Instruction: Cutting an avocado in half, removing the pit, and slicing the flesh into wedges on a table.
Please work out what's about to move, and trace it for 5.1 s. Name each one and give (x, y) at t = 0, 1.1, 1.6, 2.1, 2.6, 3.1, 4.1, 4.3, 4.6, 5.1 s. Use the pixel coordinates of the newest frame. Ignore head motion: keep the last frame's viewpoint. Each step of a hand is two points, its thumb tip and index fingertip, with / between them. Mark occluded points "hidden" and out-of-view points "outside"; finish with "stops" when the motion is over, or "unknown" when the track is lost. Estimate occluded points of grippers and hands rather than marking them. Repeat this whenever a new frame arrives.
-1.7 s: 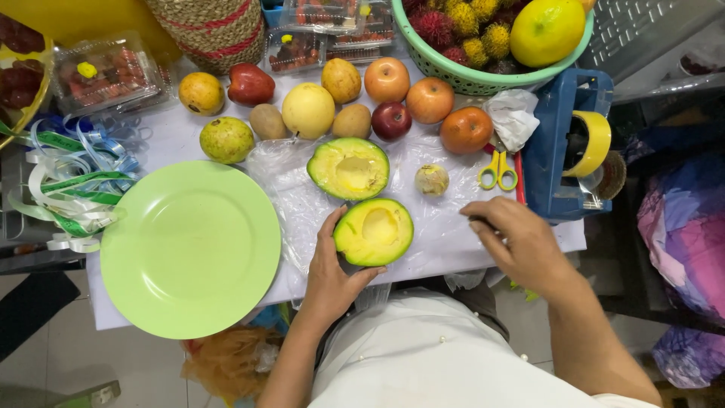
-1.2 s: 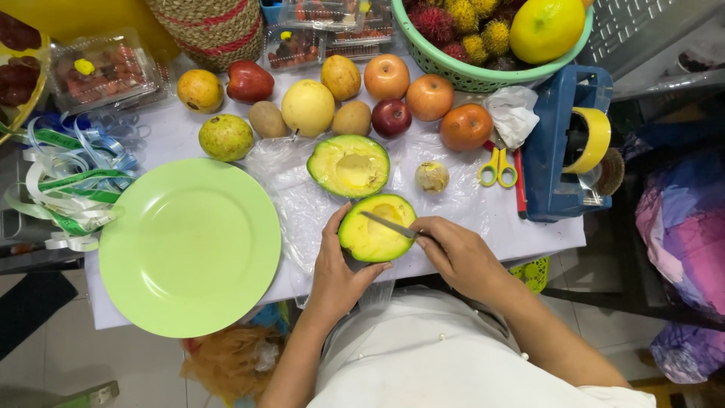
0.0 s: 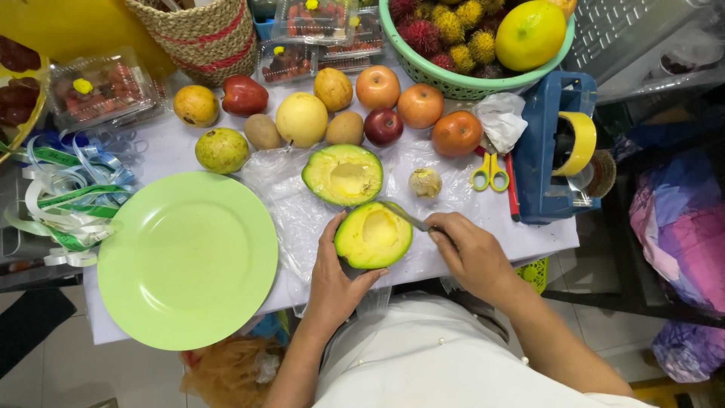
small paring knife: (410, 218) (423, 210) (456, 201) (435, 209) (414, 202) (395, 189) (393, 197) (393, 200) (391, 206) (400, 196)
avocado half with smooth flesh: (374, 236) (376, 235) (377, 238) (379, 239) (373, 239) (356, 242) stops
left hand: (386, 272)/(337, 214) (389, 274)/(341, 215) (389, 275)/(344, 208) (395, 272)/(351, 203) (390, 265)/(340, 206) (376, 269)/(321, 213) stops
right hand: (433, 233)/(426, 225) (444, 223)/(437, 217) (481, 215)/(472, 208) (456, 225)/(448, 215) (430, 216)/(424, 207) (417, 202)/(408, 189) (417, 207)/(406, 196) (417, 210)/(405, 200) (416, 214)/(402, 204) (424, 206)/(413, 198)

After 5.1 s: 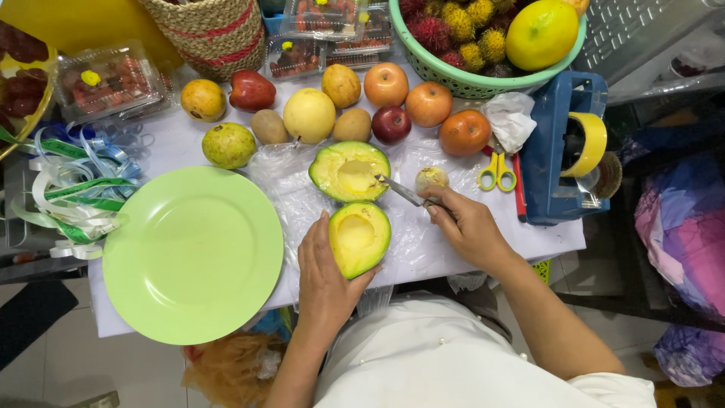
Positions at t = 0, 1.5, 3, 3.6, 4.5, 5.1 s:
small paring knife: (408, 194) (400, 201) (456, 209) (413, 225) (385, 225) (399, 217)
right hand: (431, 204)/(421, 196) (425, 206)/(410, 197) (477, 224)/(468, 215) (435, 245)/(422, 228) (407, 243)/(402, 233) (425, 233)/(420, 221)

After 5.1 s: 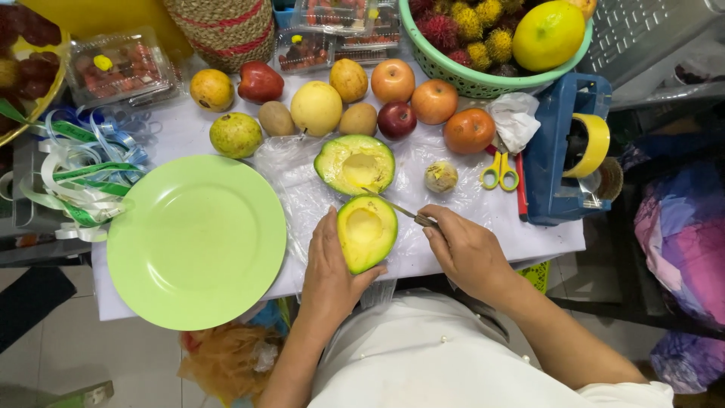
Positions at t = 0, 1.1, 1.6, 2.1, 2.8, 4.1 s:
small paring knife: (402, 211) (378, 213) (374, 216) (377, 224) (374, 226) (370, 220)
right hand: (427, 227)/(423, 216) (406, 227)/(404, 219) (403, 232)/(402, 225) (401, 242)/(401, 235) (397, 239)/(399, 231) (405, 233)/(403, 243)

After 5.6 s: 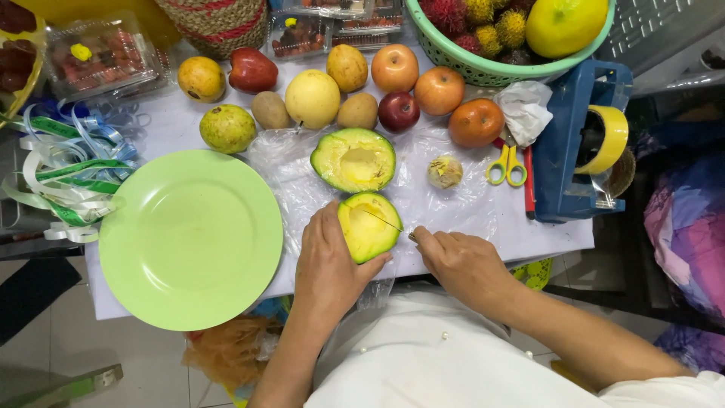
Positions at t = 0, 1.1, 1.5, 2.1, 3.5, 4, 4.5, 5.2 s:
right hand: (424, 245)/(419, 233) (428, 238)/(430, 238) (425, 229)/(431, 232) (413, 232)/(413, 230) (418, 231)/(411, 227) (424, 230)/(412, 225) (425, 234)/(412, 217) (453, 243)/(437, 240)

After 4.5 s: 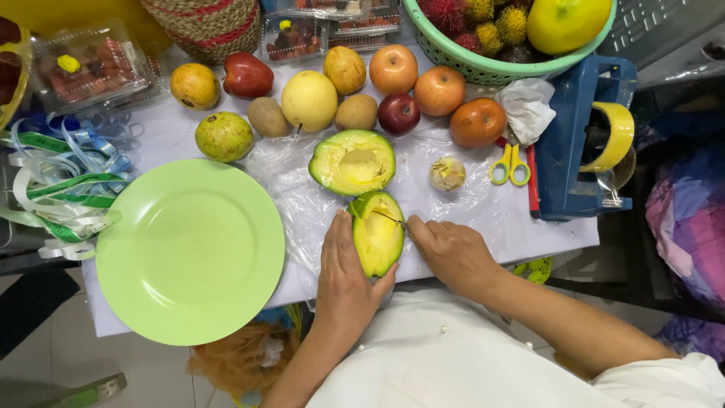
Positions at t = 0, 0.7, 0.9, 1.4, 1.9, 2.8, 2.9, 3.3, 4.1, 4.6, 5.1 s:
small paring knife: (392, 219) (404, 224) (405, 225) (411, 223) (409, 224) (407, 221) (412, 222) (436, 230) (416, 184) (426, 215) (425, 219)
avocado half with smooth flesh: (376, 236) (376, 237) (377, 236) (373, 238) (371, 239) (364, 237) (362, 238) (360, 239) (362, 238) (365, 240) (367, 243)
left hand: (397, 260)/(347, 216) (397, 258)/(345, 218) (399, 259)/(346, 219) (394, 260)/(341, 223) (392, 259)/(343, 227) (390, 259)/(330, 226) (391, 263)/(324, 227) (390, 277)/(323, 224) (370, 230)/(340, 194) (375, 226)/(357, 198) (395, 205)/(373, 194)
right hand: (428, 238)/(415, 221) (458, 247)/(442, 244) (460, 248)/(447, 250) (444, 245)/(450, 242) (435, 246)/(448, 243) (434, 242)/(445, 238) (439, 241)/(450, 238) (466, 248)/(469, 240) (433, 205)/(431, 202) (451, 231)/(448, 231) (450, 232)/(441, 237)

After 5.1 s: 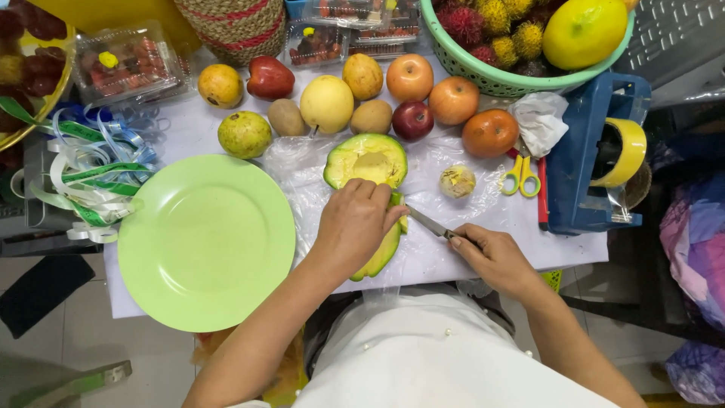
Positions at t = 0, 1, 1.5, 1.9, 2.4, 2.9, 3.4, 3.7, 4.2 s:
small paring knife: (433, 226) (432, 256) (437, 252) (435, 259) (366, 243) (357, 238) (348, 234) (348, 227) (354, 230)
avocado half with smooth flesh: (375, 245) (359, 240) (363, 235) (360, 240) (358, 236) stops
left hand: (404, 210)/(383, 198) (379, 282)/(315, 228) (385, 266)/(327, 213) (377, 276)/(322, 217) (381, 263)/(319, 218) (370, 271)/(326, 214) (366, 271)/(325, 217) (367, 271)/(324, 216) (377, 268)/(321, 214)
right hand: (457, 240)/(448, 244) (460, 272)/(455, 275) (461, 270)/(458, 265) (467, 276)/(462, 272) (396, 260)/(398, 256) (386, 260)/(397, 261) (381, 258)/(388, 256) (386, 254)/(388, 249) (393, 255)/(397, 255)

